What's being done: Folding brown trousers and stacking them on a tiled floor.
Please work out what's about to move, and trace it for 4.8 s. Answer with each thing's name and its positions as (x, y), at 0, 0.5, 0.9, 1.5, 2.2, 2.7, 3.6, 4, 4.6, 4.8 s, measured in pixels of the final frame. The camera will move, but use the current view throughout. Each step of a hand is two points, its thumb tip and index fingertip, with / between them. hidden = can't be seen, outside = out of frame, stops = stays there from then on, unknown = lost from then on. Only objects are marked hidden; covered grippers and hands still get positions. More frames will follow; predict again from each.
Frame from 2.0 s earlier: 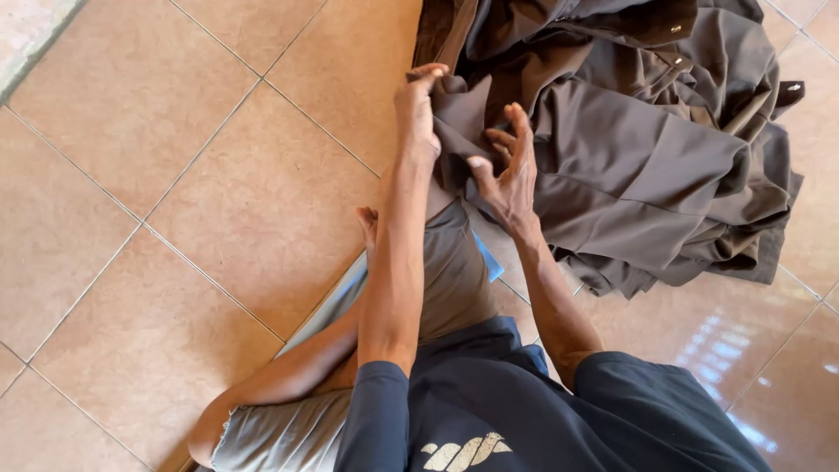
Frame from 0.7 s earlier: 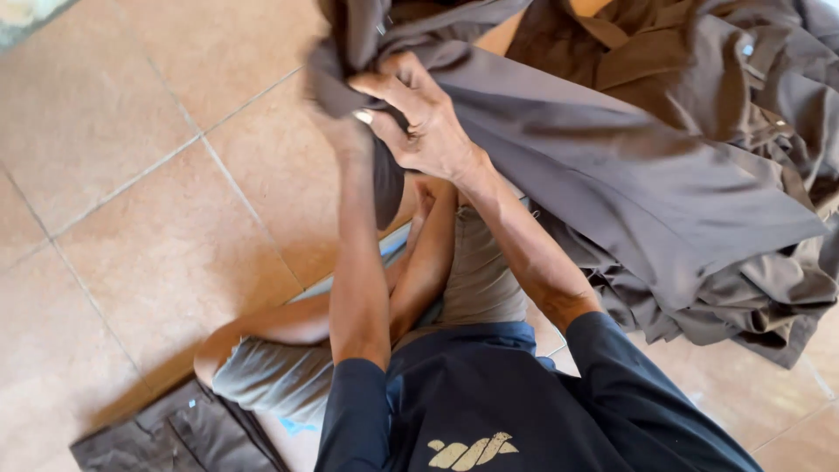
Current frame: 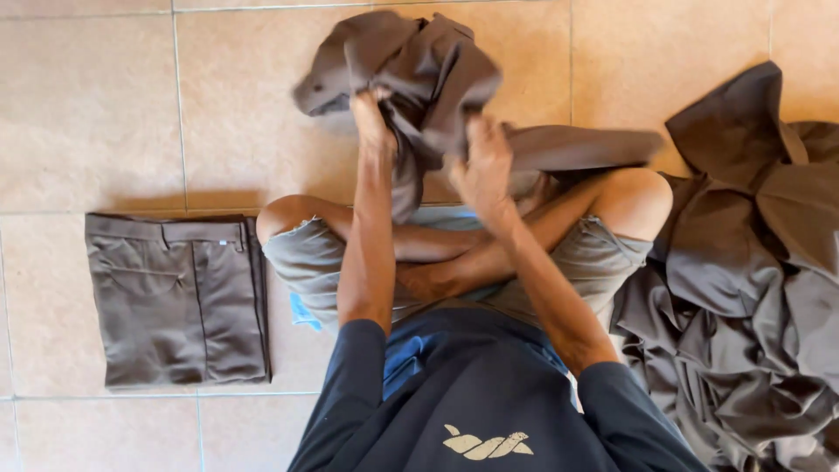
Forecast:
brown trousers: (413, 92) (386, 128) (397, 124) (433, 128) (438, 133) (436, 134) (408, 129) (401, 118) (387, 112) (416, 134)
left hand: (384, 90)/(383, 89) (338, 110)/(306, 79) (393, 114)/(381, 103) (394, 90)/(394, 82) (438, 173)/(403, 123) (461, 157)/(445, 80) (452, 163)/(455, 141) (302, 62)/(316, 78) unknown
right hand: (450, 150)/(461, 136) (459, 132)/(476, 82) (461, 142)/(449, 116) (433, 197)/(421, 183) (475, 127)/(492, 125) (479, 152)/(483, 126) (471, 153)/(460, 148) (486, 159)/(477, 140) (485, 162)/(469, 148) (502, 160)/(490, 149)

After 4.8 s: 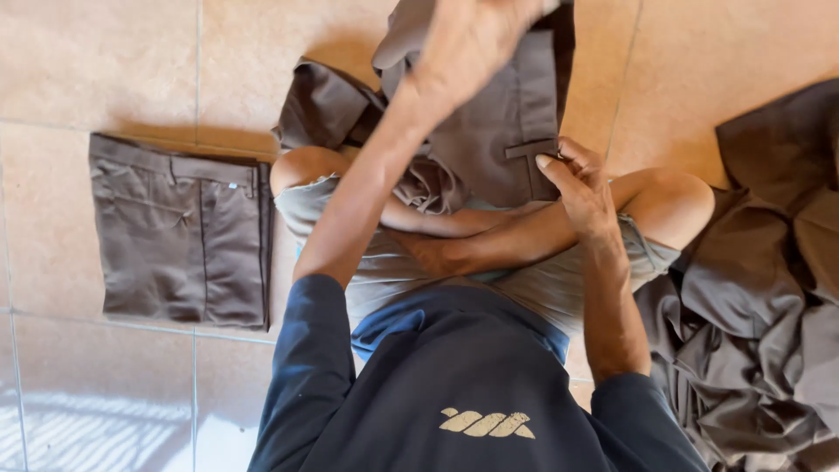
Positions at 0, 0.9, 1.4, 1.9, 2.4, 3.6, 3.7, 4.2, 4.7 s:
brown trousers: (452, 125) (435, 110) (441, 104) (492, 55) (492, 47) (472, 63) (469, 63) (466, 57) (470, 73)
right hand: (541, 164)/(529, 149) (555, 121)/(559, 106) (407, 165)/(403, 109) (488, 110)/(510, 77) (580, 106)/(584, 110) (586, 117)/(593, 107) (571, 151)/(580, 153) (565, 8)/outside (625, 99)/(621, 98)

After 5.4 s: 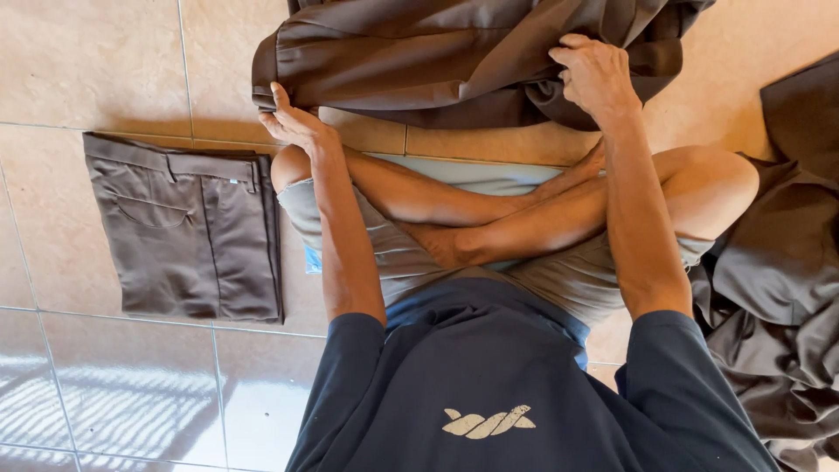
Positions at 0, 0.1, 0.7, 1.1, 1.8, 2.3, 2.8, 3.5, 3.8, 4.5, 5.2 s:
brown trousers: (485, 55) (484, 56) (478, 55) (466, 60) (463, 65) (465, 79) (462, 90) (472, 96) (460, 95) stops
left hand: (272, 87)/(272, 94) (271, 87)/(268, 98) (262, 82)/(265, 82) (246, 76)/(250, 79) (239, 86)/(248, 90) (235, 87)/(247, 92) (236, 87)/(245, 91) (243, 80)/(248, 83) (239, 87)/(248, 90) (233, 74)/(240, 72) (242, 77)/(251, 79)
right hand: (571, 69)/(558, 50) (568, 64)/(558, 48) (606, 11)/(601, 24) (520, 105)/(523, 97) (511, 111)/(512, 103) (536, 153)/(523, 157) (555, 84)/(548, 76) (531, 146)/(535, 122) (578, 102)/(589, 74) (447, 178)/(444, 144) (519, 126)/(511, 120)

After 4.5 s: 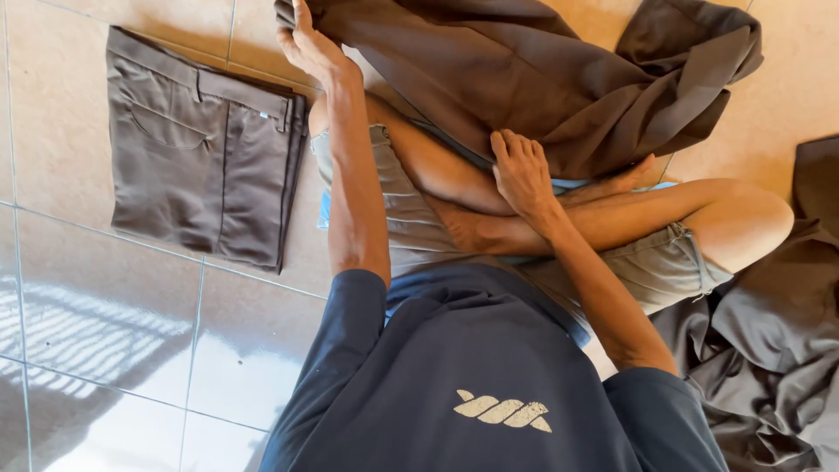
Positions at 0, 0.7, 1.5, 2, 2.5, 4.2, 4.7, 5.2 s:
brown trousers: (531, 85) (529, 80) (529, 73) (527, 68) (530, 70) (587, 63) (596, 45) (578, 46)
left hand: (294, 5)/(298, 6) (301, 12)/(308, 16) (303, 17)/(302, 21) stops
right hand: (488, 163)/(496, 129) (575, 126)/(568, 118) (544, 165)/(539, 147) (529, 143)/(532, 139) (523, 127)/(524, 129) (526, 115)/(539, 103) (618, 106)/(621, 93) (602, 92)/(601, 90)

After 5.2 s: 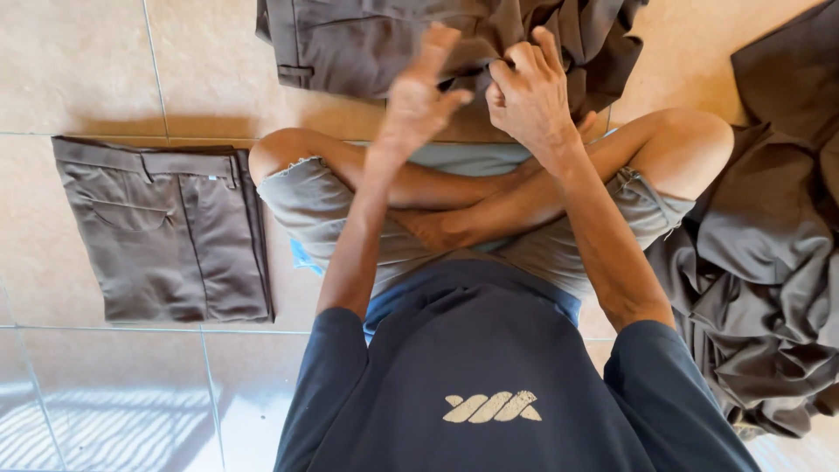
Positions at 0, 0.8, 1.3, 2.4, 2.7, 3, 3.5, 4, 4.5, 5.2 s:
brown trousers: (465, 39) (418, 27) (414, 34) (407, 66) (402, 67) (392, 72) (416, 70) (415, 74) (422, 69) (411, 61)
left hand: (455, 90)/(441, 30) outside outside (248, 11)/outside (259, 56)/(256, 37) (257, 79)/(249, 59) (246, 81)/(238, 58) (244, 83)/(239, 60) (251, 95)/(248, 77) (284, 99)/(267, 80)
right hand: (502, 74)/(500, 73) (489, 13)/outside (505, 26)/(500, 18) (477, 137)/(466, 123) (505, 136)/(498, 113) (499, 53)/(500, 13) (550, 84)/(548, 60) (489, 117)/(482, 105) (549, 96)/(536, 76) (556, 59)/(551, 33)

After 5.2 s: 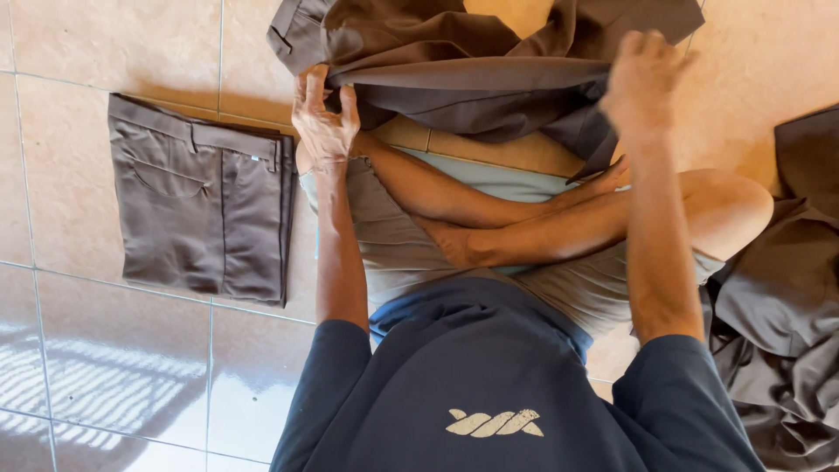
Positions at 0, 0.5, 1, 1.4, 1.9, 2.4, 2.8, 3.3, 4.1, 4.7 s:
brown trousers: (472, 68) (469, 74) (478, 68) (486, 58) (478, 2) (483, 37) (441, 39) (451, 38) (463, 35) (452, 32)
left hand: (344, 88)/(331, 67) (353, 92)/(339, 80) (348, 85)/(335, 72) (332, 2)/outside (290, 37)/(280, 1) (423, 82)/(418, 45) (374, 86)/(371, 45) (540, 70)/(507, 56) (422, 88)/(417, 59) (368, 45)/(358, 36)
right hand: (616, 87)/(616, 60) (510, 121)/(510, 124) (550, 71)/(540, 59) (606, 80)/(606, 71) (647, 75)/(655, 60) (565, 116)/(585, 107) (583, 84)/(626, 35) (574, 87)/(584, 64) (654, 65)/(673, 65) (646, 74)/(648, 68)

